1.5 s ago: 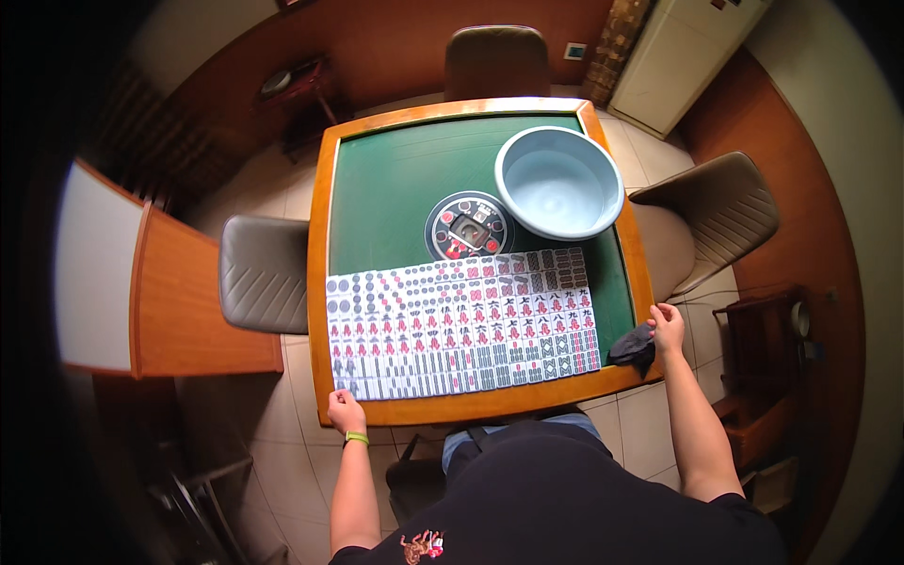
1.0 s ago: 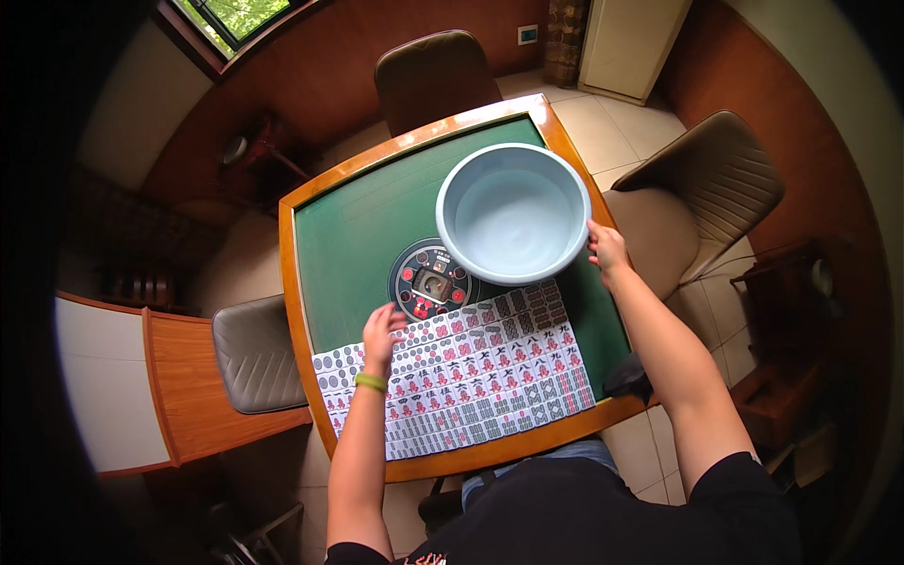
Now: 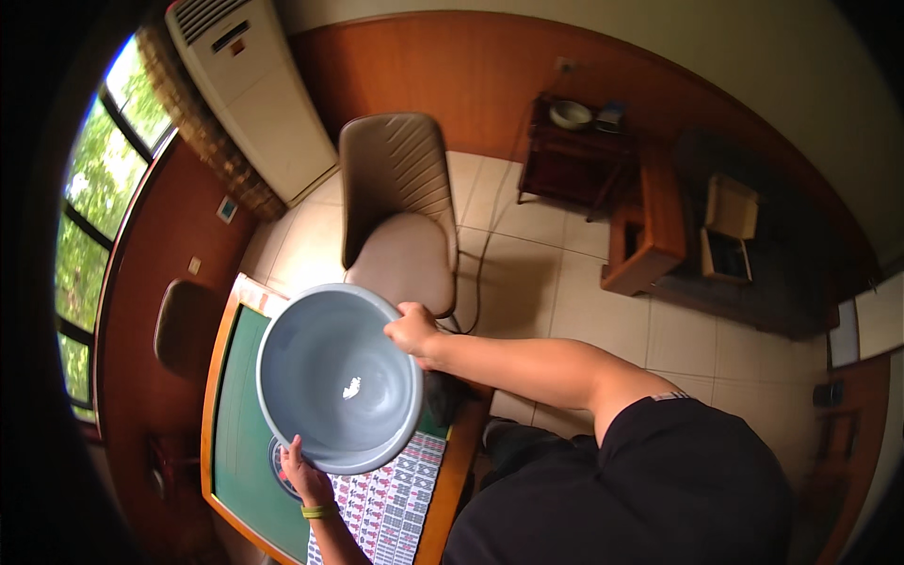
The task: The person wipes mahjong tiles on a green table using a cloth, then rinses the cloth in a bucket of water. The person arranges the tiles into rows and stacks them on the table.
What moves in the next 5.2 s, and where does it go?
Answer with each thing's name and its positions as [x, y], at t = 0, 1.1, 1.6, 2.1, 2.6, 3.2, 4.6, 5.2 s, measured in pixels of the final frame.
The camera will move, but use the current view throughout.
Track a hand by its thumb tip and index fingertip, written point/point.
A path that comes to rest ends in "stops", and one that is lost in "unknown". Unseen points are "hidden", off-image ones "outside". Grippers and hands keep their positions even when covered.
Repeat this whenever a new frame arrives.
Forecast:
light blue plastic basin: [339, 377] [685, 293] [680, 250] [670, 232] [678, 219] stops
dark gray cloth: [445, 397] [445, 397] [445, 397] [445, 397] [445, 397] [445, 397] [531, 329] [703, 248]
left hand: [295, 440]/[296, 437] [633, 292]/[628, 296] [636, 260]/[633, 263] [643, 256]/[640, 258] [632, 327]/[619, 328] [640, 430]/[637, 431] [529, 523]/[533, 520] [490, 444]/[489, 440]
right hand: [390, 331]/[388, 325] [712, 312]/[710, 315] [708, 265]/[709, 269] [689, 240]/[691, 242] [683, 180]/[683, 183] [599, 254]/[595, 252] [535, 322]/[527, 309] [705, 243]/[705, 244]

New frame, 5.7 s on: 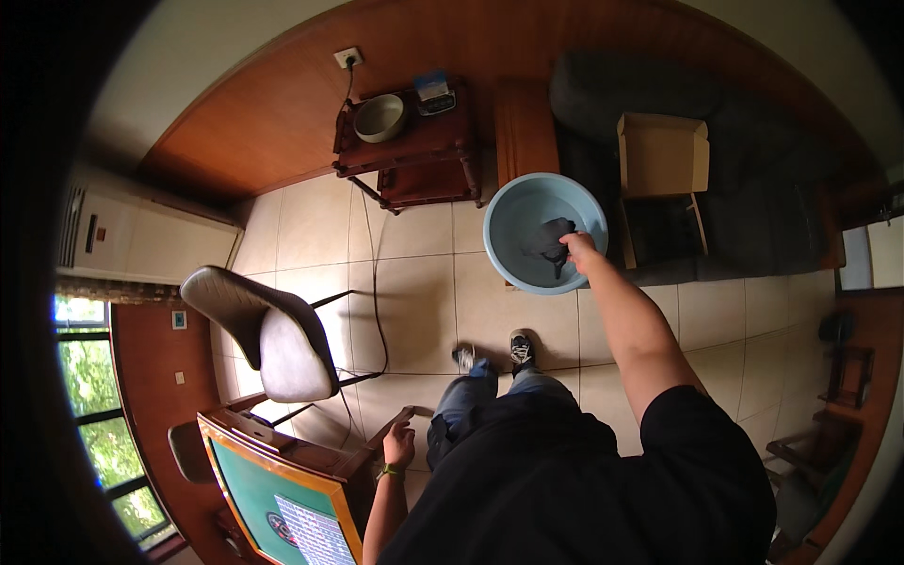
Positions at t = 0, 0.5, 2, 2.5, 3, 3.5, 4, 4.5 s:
dark gray cloth: [552, 242] [539, 242] [539, 263] [527, 265] [539, 264] [524, 254] [534, 256] [541, 253]
left hand: [410, 432]/[408, 426] [406, 347]/[407, 344] [525, 265]/[534, 266] [517, 269]/[533, 265] [524, 269]/[533, 271] [523, 263]/[532, 260] [521, 264]/[531, 267] [527, 260]/[541, 258]
right hand: [557, 241]/[561, 239] [559, 250]/[555, 239] [531, 242]/[540, 250] [524, 243]/[526, 259] [537, 234]/[546, 242] [525, 243]/[529, 262] [544, 232]/[555, 248] [534, 238]/[547, 250]

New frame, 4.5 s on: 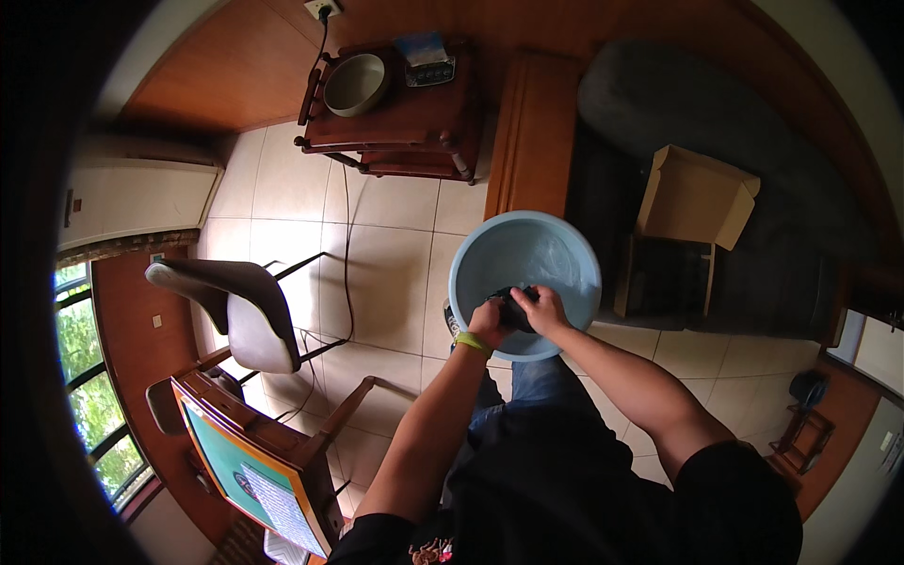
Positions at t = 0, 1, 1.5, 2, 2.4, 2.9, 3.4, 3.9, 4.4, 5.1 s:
dark gray cloth: [514, 308] [516, 314] [520, 311] [516, 307] [533, 308] [541, 318] hidden hidden hidden hidden
left hand: [501, 295]/[517, 294] [489, 271]/[514, 275] [540, 328]/[513, 305] [542, 312]/[514, 296] [544, 326]/[509, 300] [413, 414]/[401, 397] [395, 528]/[391, 513] [446, 511]/[449, 508] [438, 526]/[444, 525] [392, 529]/[396, 527]
right hand: [510, 289]/[523, 297] [502, 284]/[504, 290] [506, 299]/[506, 295] [517, 288]/[514, 289] [525, 282]/[528, 281] [497, 281]/[493, 275] [427, 431]/[424, 422] [372, 496]/[366, 490] [273, 474]/[266, 471] [249, 478]/[245, 483]

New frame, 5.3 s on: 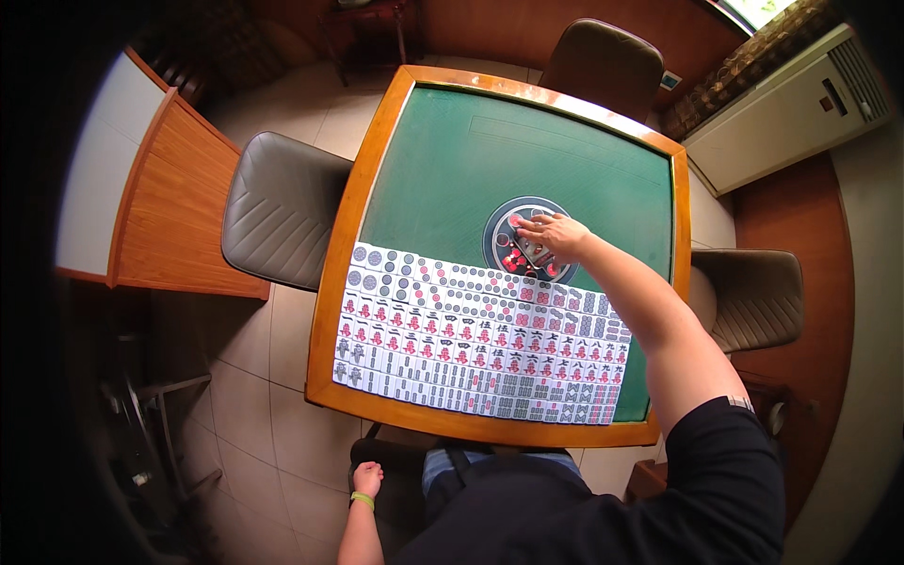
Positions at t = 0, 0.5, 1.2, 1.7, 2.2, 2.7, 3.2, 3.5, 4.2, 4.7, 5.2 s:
row of three mahjong tiles: [525, 282] [525, 282] [525, 282] [525, 282] [525, 282] [526, 283] [517, 306] hidden hidden hidden hidden
left hand: [378, 464]/[376, 463] [362, 445]/[362, 445] [372, 435]/[370, 435] [369, 415]/[363, 411] [432, 347]/[425, 329] [505, 303]/[513, 270] [498, 310]/[506, 297] [481, 315]/[481, 292] [375, 389]/[335, 352] [515, 420]/[536, 395] [543, 419]/[569, 393]
right hand: [557, 267]/[519, 231] [551, 267]/[512, 223] [628, 298]/[633, 290] [610, 355]/[615, 344] [570, 324]/[580, 302] [531, 307]/[536, 267] [525, 324]/[532, 298] [552, 317]/[570, 301] [585, 424]/[619, 383] [587, 420]/[619, 377] [583, 422]/[610, 374]

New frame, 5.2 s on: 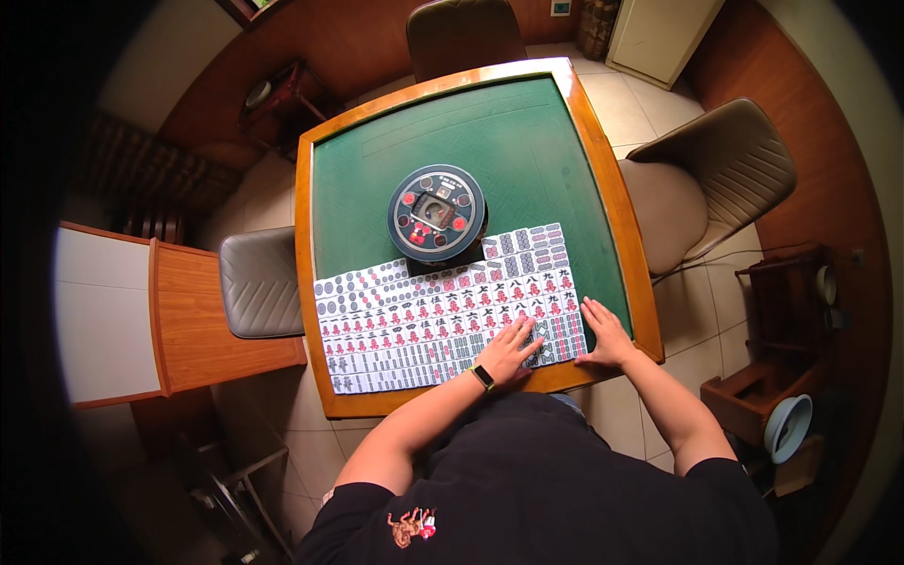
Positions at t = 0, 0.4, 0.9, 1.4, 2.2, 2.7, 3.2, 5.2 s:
batch of mahjong tiles: [534, 298] [534, 298] [534, 298] [534, 298] [534, 297] [529, 288] [528, 268] [500, 153]
left hand: [528, 371]/[542, 338] [533, 371]/[542, 338] [536, 370]/[541, 339] [539, 367]/[543, 337] [541, 372]/[547, 340] [542, 356]/[546, 326] [540, 339]/[544, 307] [431, 361]/[417, 336]
right hand: [577, 362]/[584, 304] [577, 364]/[579, 300] [577, 362]/[578, 299] [576, 358]/[578, 294] [571, 365]/[578, 295] [570, 351]/[576, 280] [569, 330]/[572, 259] [526, 152]/[530, 134]

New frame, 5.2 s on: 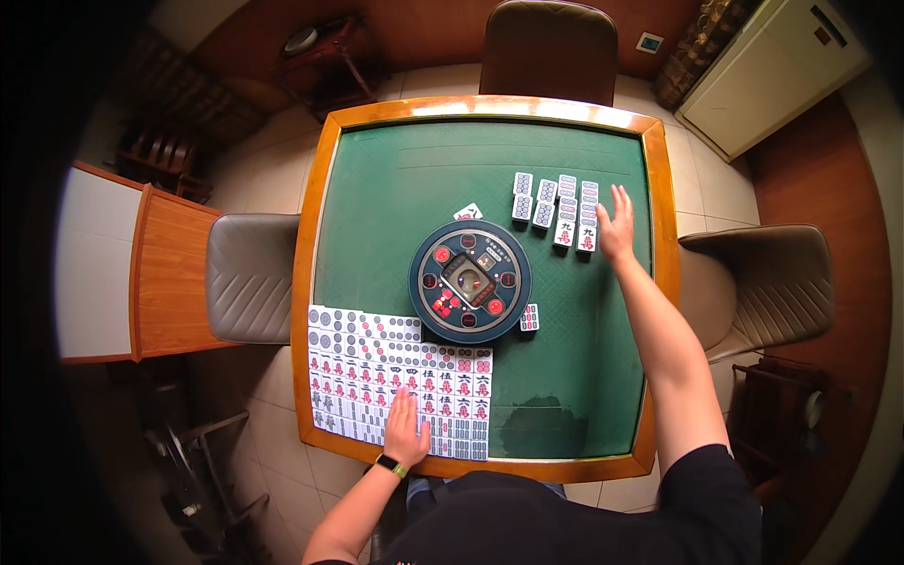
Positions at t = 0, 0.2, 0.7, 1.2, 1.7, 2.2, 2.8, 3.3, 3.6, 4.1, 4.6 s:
batch of mahjong tiles: [557, 212] [549, 208] [512, 199] [504, 205] [450, 223] hidden hidden hidden hidden hidden hidden
left hand: [425, 424]/[416, 397] [402, 444]/[382, 419] [379, 421]/[357, 399] [381, 443]/[357, 422] [357, 436]/[332, 421] [331, 422]/[316, 413] [342, 432]/[310, 382] [344, 431]/[315, 374] [346, 430]/[316, 376] [363, 442]/[339, 394] [444, 444]/[438, 409]
right hand: [586, 222]/[597, 200] [562, 214]/[576, 194] [558, 258]/[541, 255] [489, 181]/[491, 174] [435, 204]/[445, 206] [565, 292]/[566, 300] [491, 458]/[514, 400] [478, 462]/[513, 403] [476, 459]/[514, 403] [473, 456]/[513, 402] unknown

